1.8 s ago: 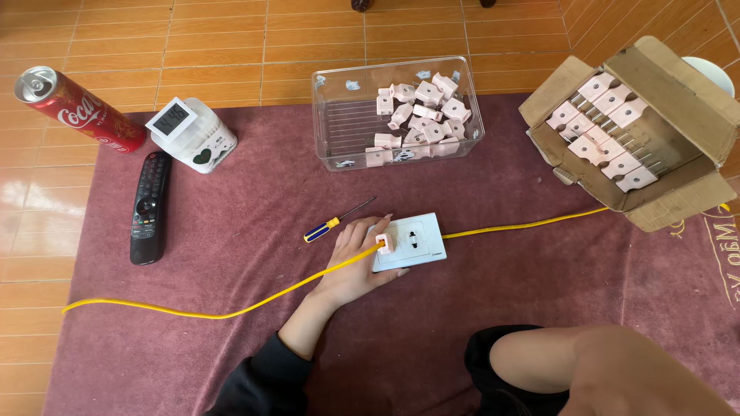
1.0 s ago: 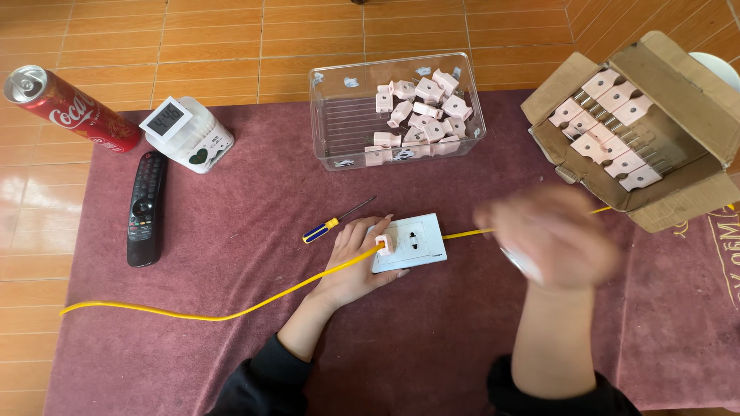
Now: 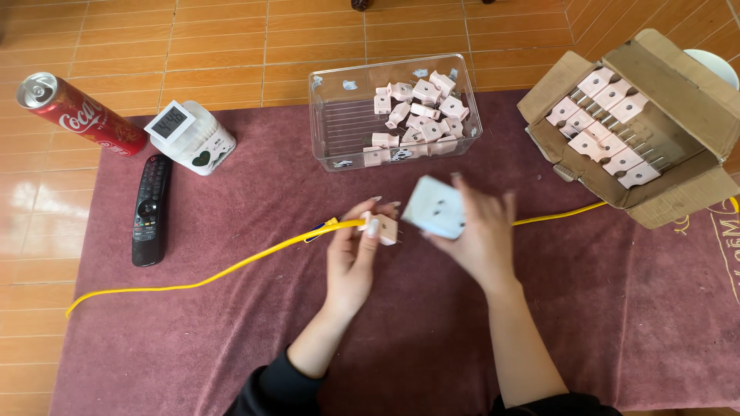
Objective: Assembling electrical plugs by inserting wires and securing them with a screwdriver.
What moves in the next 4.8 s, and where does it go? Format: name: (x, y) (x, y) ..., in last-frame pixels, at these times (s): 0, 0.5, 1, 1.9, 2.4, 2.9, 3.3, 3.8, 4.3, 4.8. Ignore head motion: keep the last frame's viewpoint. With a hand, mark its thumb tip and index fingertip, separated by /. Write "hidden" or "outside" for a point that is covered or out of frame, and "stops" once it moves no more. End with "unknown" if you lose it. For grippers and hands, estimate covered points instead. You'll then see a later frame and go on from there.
white socket box: (441, 209) (521, 205) (512, 206) stops
yellow and blue screwdriver: (328, 224) (328, 224) (328, 224) (363, 216) (381, 236) (380, 229) (373, 228) stops
yellow cable: (224, 273) (227, 278) (239, 275) (251, 272) stops
pink plug body: (383, 228) (391, 225) (417, 226) (442, 203) (440, 208) (437, 211) (432, 215) stops
left hand: (374, 224)/(375, 200) (387, 227)/(390, 201) (419, 259)/(411, 226) (357, 219)/(362, 203) (383, 238)/(387, 228) (375, 235)/(385, 225) (369, 227)/(371, 209) (365, 222)/(372, 215) (376, 232)/(370, 204) (378, 236)/(375, 209)
right hand: (430, 241)/(457, 177) (451, 204)/(473, 186) (425, 208)/(419, 224) (458, 199)/(441, 193) (454, 202)/(438, 196) (436, 213)/(436, 198) (430, 219)/(433, 201) stops

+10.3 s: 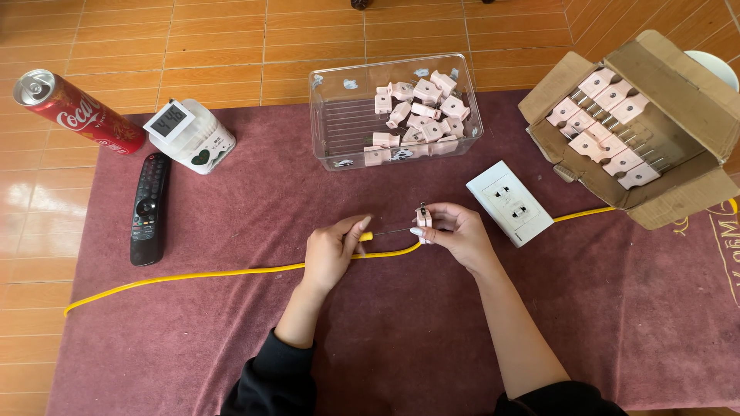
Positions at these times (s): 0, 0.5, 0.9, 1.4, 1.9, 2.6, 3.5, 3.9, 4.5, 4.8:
yellow and blue screwdriver: (368, 236) (372, 237) (386, 256) (386, 256) (382, 251) (362, 232) (374, 230) stops
pink plug body: (423, 223) (428, 218) (414, 228) (490, 205) (423, 215) stops
pink plug cover half: hidden hidden (431, 219) (472, 192) (461, 214) (446, 244) stops
left hand: (365, 227)/(368, 220) (376, 243)/(372, 238) (385, 259)/(387, 255) (387, 258)/(387, 255) (384, 251)/(384, 247) (376, 237)/(373, 218) (376, 233)/(377, 223) (374, 235)/(386, 227) (369, 228)/(377, 221) (376, 233)/(377, 216)
right hand: (418, 231)/(425, 209) (424, 219)/(429, 202) (415, 230)/(414, 209) (458, 193)/(478, 181) (434, 209)/(432, 200) (438, 209)/(442, 203) (433, 213)/(432, 207) (436, 212)/(437, 208) (430, 214)/(433, 210) (429, 213)/(433, 209)

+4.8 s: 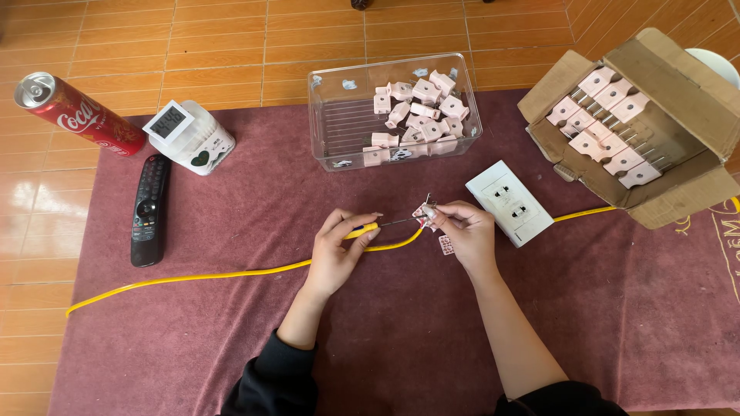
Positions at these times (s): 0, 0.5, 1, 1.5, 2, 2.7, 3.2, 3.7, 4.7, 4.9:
yellow and blue screwdriver: (371, 228) (370, 231) (385, 247) (387, 250) (387, 251) (388, 252) (380, 233) (375, 228) stops
left hand: (376, 232)/(377, 216) (375, 236)/(368, 231) (382, 248)/(386, 242) (386, 248)/(387, 243) (387, 249)/(388, 244) (389, 249)/(388, 239) (386, 240)/(383, 224) (379, 232)/(381, 220) stops
right hand: (430, 212)/(433, 208) (434, 208)/(435, 205) (434, 208)/(436, 201) (428, 204)/(429, 200) (435, 200)/(428, 194) (432, 208)/(427, 200) stops

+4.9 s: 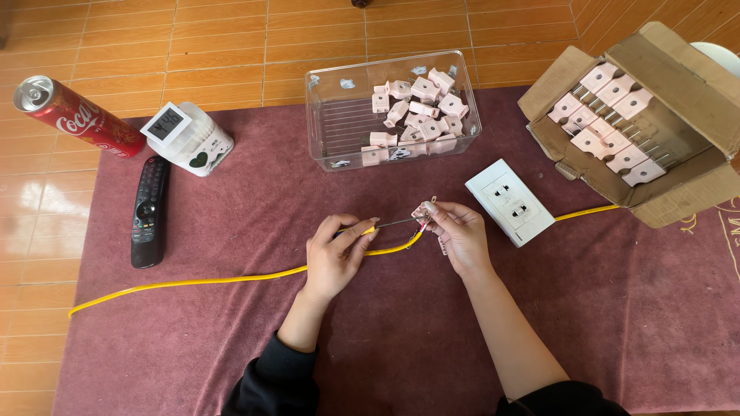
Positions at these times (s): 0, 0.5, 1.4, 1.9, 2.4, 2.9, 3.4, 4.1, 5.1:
yellow and blue screwdriver: (371, 229) (373, 227) (372, 233) (374, 231) (371, 231) (369, 230) (372, 234) (371, 232) (352, 214)
left hand: (372, 232)/(376, 223) (371, 232)/(378, 222) (366, 230)/(374, 225) (374, 237)/(378, 226) (375, 234)/(375, 224) (373, 231)/(375, 223) (368, 234)/(377, 227) (379, 240)/(377, 220) (401, 258)/(404, 248)

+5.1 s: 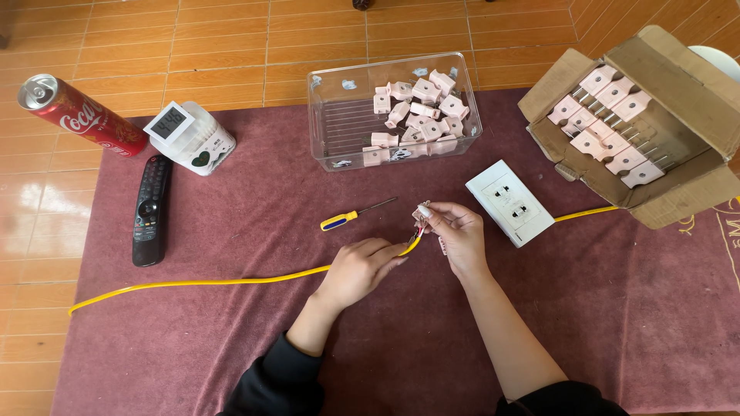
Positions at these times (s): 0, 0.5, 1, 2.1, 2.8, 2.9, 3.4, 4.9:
left hand: (400, 258)/(404, 248) (394, 253)/(401, 245) (383, 240)/(382, 227) (357, 223)/(357, 214) (389, 247)/(393, 242) (389, 247)/(394, 243) (388, 246)/(393, 243) (390, 253)/(398, 252)
right hand: (425, 211)/(426, 204) (430, 207)/(427, 204) (426, 210)/(424, 207) (424, 209)/(424, 206) (428, 207)/(424, 203) (428, 208)/(423, 204) (431, 208)/(429, 203) (409, 262)/(400, 230)

